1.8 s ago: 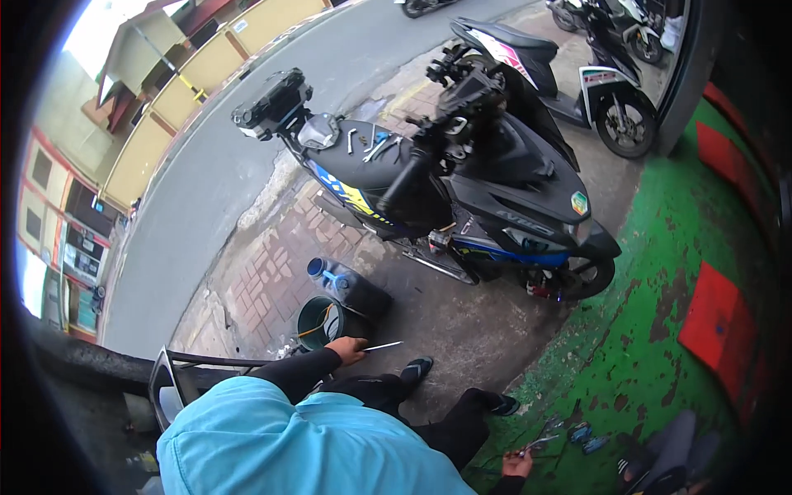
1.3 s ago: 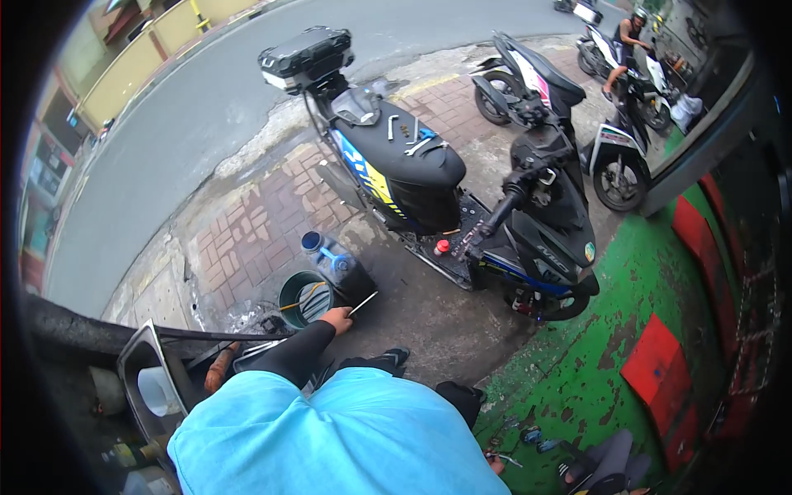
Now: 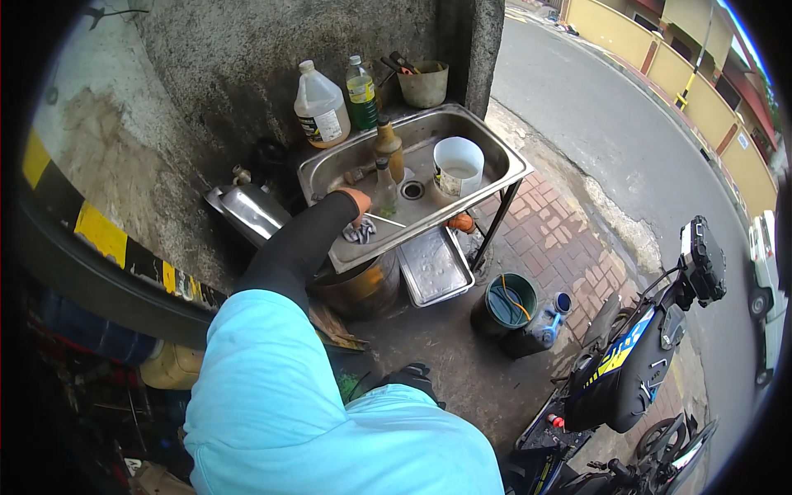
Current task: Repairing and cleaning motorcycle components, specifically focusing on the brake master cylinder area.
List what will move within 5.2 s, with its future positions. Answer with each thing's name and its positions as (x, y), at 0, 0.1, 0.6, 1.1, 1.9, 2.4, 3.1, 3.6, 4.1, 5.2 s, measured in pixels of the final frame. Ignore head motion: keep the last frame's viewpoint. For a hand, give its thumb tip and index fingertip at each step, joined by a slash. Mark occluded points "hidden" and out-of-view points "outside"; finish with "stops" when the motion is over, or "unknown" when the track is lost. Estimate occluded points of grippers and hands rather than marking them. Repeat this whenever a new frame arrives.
silver brake lever: hidden hidden hidden (565, 429) outside outside outside outside outside outside
small grey rag: (359, 230) (361, 233) (366, 208) (543, 263) (566, 492) outside outside (550, 493) (548, 490) (534, 479)
long black-handled screwdriver: (374, 217) (376, 223) (386, 182) (541, 220) (564, 411) (581, 482) (583, 493) (577, 476) (578, 473) (563, 466)
left hand: (353, 230)/(359, 214) (357, 235)/(362, 220) (360, 196)/(355, 193) (530, 260)/(543, 251) (551, 439)/(563, 431) outside outside/(560, 494) (557, 494)/(562, 493) (560, 491)/(562, 490) (551, 483)/(545, 481)
right hand: (512, 451)/(504, 451) (508, 453)/(499, 452) (497, 439)/(489, 438) (541, 434)/(535, 430) outside outside outside outside outside outside

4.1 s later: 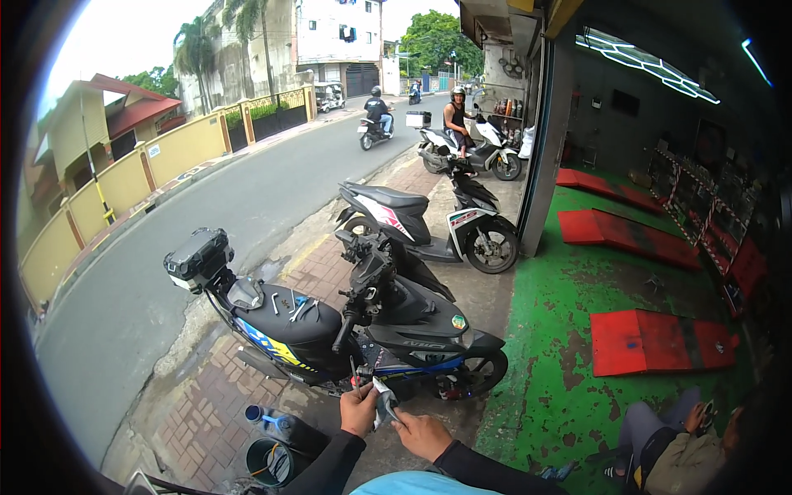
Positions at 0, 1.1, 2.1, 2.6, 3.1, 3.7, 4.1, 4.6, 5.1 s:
silver brake lever: (392, 412) (397, 416) (393, 414) (392, 410) (409, 430) (411, 407) (411, 415) (409, 409) (409, 405)
small grey rag: (382, 400) (383, 415) (386, 407) (382, 403) (392, 407) (378, 394) (396, 396) stops
long black-handled screwdriver: (354, 384) (357, 397) (351, 399) (345, 390) (364, 400) (339, 399) (368, 405) (374, 389) (361, 387)
left hand: (377, 389)/(379, 384) (378, 397)/(381, 401) (377, 399)/(380, 401) (370, 390)/(377, 390) (390, 401)/(391, 399) (359, 389)/(371, 393) (390, 399)/(400, 394) (400, 389)/(398, 387) (385, 380)/(391, 383)
right hand: (395, 425)/(395, 412) (404, 427)/(401, 415) (401, 425)/(396, 412) (397, 422)/(393, 410) (406, 424)/(401, 435) (420, 415)/(419, 428) stops

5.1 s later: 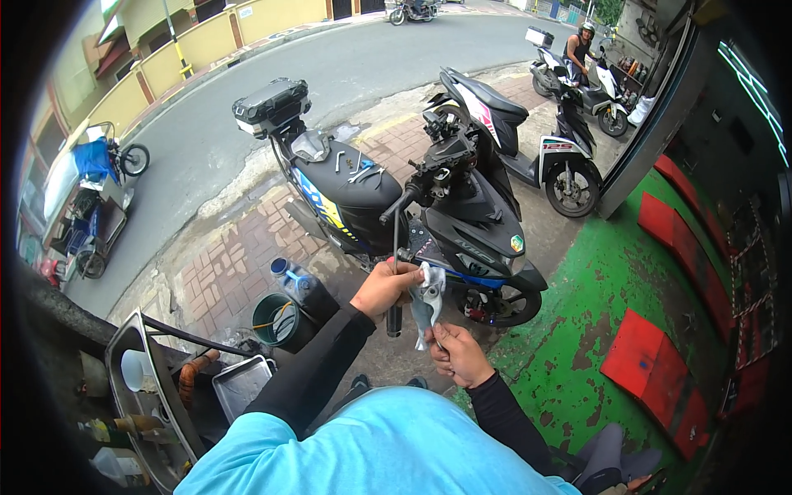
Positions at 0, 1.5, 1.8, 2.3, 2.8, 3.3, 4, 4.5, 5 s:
silver brake lever: (436, 309) (423, 326) (424, 325) (429, 326) (438, 325) (428, 332) (425, 331) (422, 320) (417, 327)
small grey rag: (427, 297) (416, 320) (418, 321) (428, 308) (425, 316) (423, 318) (424, 304) (414, 311) (414, 310)
long black-handled screwdriver: (395, 270) (401, 292) (393, 288) (393, 288) (395, 285) (389, 296) (386, 288) (389, 282) (386, 288)
left hand: (423, 271)/(428, 277) (421, 308)/(423, 304) (411, 314)/(415, 313) (423, 302)/(424, 298) (424, 311)/(429, 303) (414, 314)/(416, 317) (416, 302)/(418, 300) (420, 295)/(420, 289) (410, 301)/(413, 306)
right hand: (438, 325)/(430, 340) (420, 333)/(413, 343) (420, 333)/(416, 344) (427, 331)/(424, 337) (428, 330)/(423, 345) (426, 335)/(421, 352) (428, 330)/(422, 349) (421, 323)/(417, 343) (417, 329)/(415, 352)

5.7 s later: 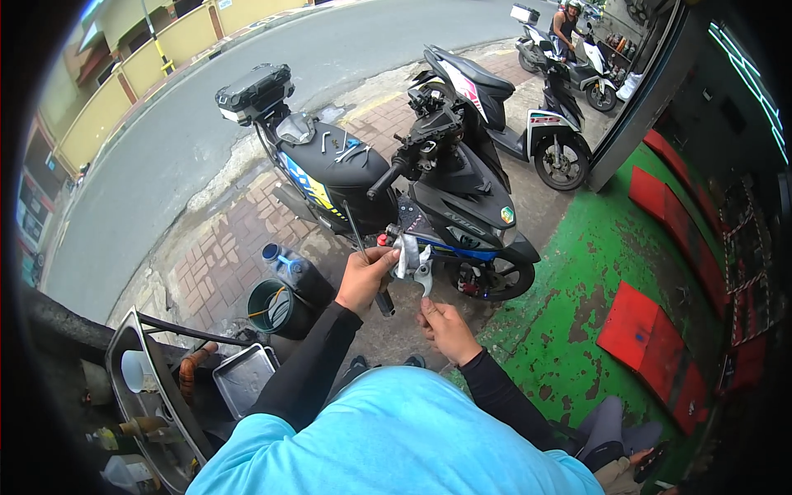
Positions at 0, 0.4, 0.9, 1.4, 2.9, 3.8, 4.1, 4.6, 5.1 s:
silver brake lever: (426, 281) (433, 291) (429, 298) (422, 292) (433, 287) (413, 275) (415, 272) (409, 276) (416, 272)
small grey rag: (410, 259) (400, 267) (425, 281) (419, 269) (411, 269) (394, 263) (392, 265) (393, 262) (378, 256)
long black-handled screwdriver: (365, 256) (358, 262) (387, 269) (386, 269) (382, 275) (360, 270) (360, 281) (361, 273) (349, 270)
left hand: (397, 253)/(403, 258) (389, 256)/(397, 260) (422, 272)/(425, 261) (409, 263)/(416, 259) (408, 274)/(404, 257) (379, 257)/(389, 256) (378, 265)/(388, 255) (381, 259)/(387, 252) (365, 253)/(376, 257)
right hand: (424, 300)/(422, 327) (437, 302)/(426, 324) (429, 306)/(426, 319) (424, 305)/(424, 315) (434, 290)/(437, 287) (424, 283)/(425, 284) (426, 281)/(426, 281) (417, 286)/(420, 281) (429, 283)/(432, 279)

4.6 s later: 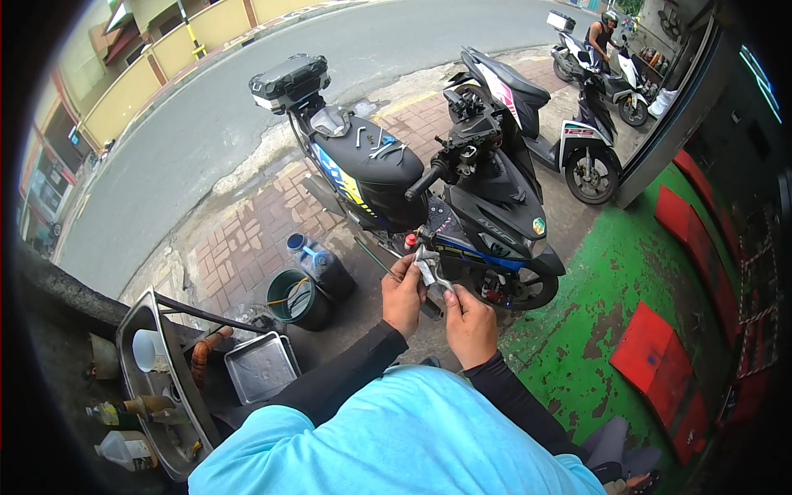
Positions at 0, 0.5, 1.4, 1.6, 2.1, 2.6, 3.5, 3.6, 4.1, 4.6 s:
silver brake lever: (443, 282) (450, 279) (416, 279) (399, 279) (304, 288) (250, 304) (290, 293) (290, 296) (300, 287) (373, 300)
small grey rag: (427, 266) (413, 259) (386, 270) (347, 272) (295, 296) (216, 313) (107, 390) (119, 405) hidden hidden
long black-handled screwdriver: (394, 275) (382, 271) (357, 274) (319, 281) (267, 287) (228, 295) (96, 417) (108, 423) (126, 399) (226, 298)
left hand: (415, 262)/(422, 256) (400, 255)/(411, 260) (372, 257)/(383, 263) (337, 265)/(346, 266) (282, 276)/(289, 272) (242, 297)/(248, 290) (101, 391)/(101, 387) (113, 403)/(114, 400) (136, 398)/(129, 382) (250, 316)/(252, 315)
right hand: (451, 293)/(453, 288) (463, 291)/(465, 287) (430, 289)/(431, 289) (413, 286)/(414, 287) (313, 291)/(321, 291) (255, 301)/(266, 300) (288, 292)/(294, 298) (285, 294)/(290, 296) (301, 304)/(300, 302) (364, 315)/(364, 306)

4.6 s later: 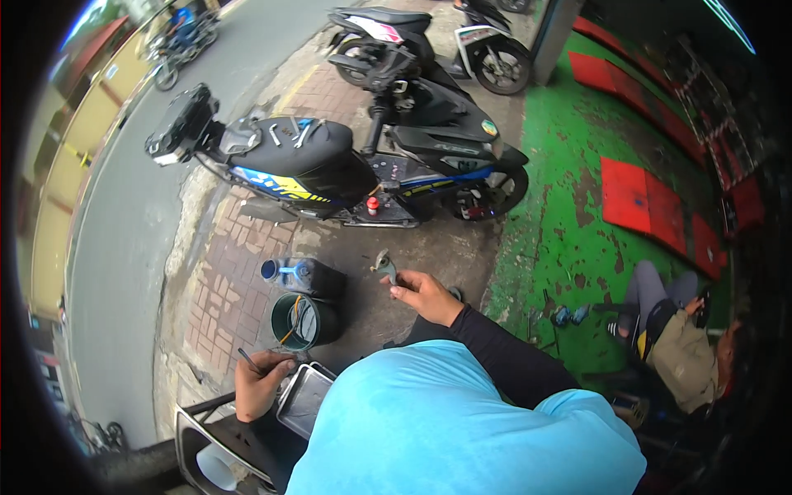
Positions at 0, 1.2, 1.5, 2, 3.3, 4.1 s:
silver brake lever: (390, 272) (457, 403) (453, 385) hidden (513, 338) (468, 251)
long black-handled screwdriver: (252, 366) (435, 254) (397, 239) (363, 246) (293, 132) (283, 124)
left hand: (287, 367)/(288, 364) (435, 260)/(436, 262) (394, 248)/(394, 250) (365, 255)/(366, 255) (297, 137)/(295, 137) (298, 123)/(296, 124)
right hand: (391, 292)/(385, 284) (458, 395)/(447, 395) (448, 379)/(439, 384) (458, 387)/(459, 389) (501, 336)/(501, 333) (459, 246)/(460, 241)

